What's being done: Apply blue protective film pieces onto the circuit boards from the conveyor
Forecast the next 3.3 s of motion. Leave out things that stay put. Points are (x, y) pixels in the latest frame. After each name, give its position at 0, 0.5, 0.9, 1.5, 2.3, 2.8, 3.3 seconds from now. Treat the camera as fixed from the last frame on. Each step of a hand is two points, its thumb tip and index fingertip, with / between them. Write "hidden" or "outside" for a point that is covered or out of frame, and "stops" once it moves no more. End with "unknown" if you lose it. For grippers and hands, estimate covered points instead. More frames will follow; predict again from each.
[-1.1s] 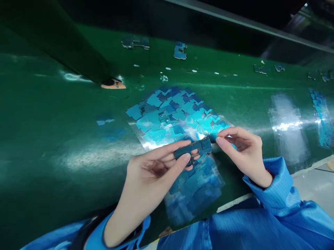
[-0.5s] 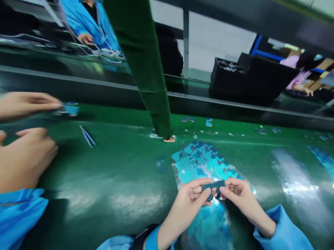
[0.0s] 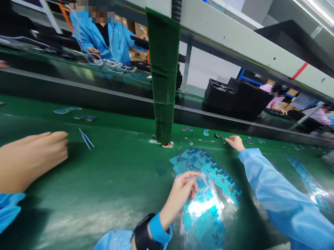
circuit board with blue film: (220, 137) (231, 139) stops
clear plastic backing sheet: (202, 198) (202, 198) (205, 192) (215, 189) (208, 190) (208, 192) (210, 192)
left hand: (198, 178)/(199, 175) (198, 178)/(200, 177) (202, 180)/(202, 178) (215, 192)/(215, 195) (211, 186)/(210, 190) (207, 183)/(207, 186) (203, 194)/(204, 192)
right hand: (226, 136)/(226, 135) (218, 187)/(217, 170) (212, 195)/(214, 192) (226, 174)/(223, 177) (217, 202)/(212, 191) (222, 202)/(217, 201) unknown

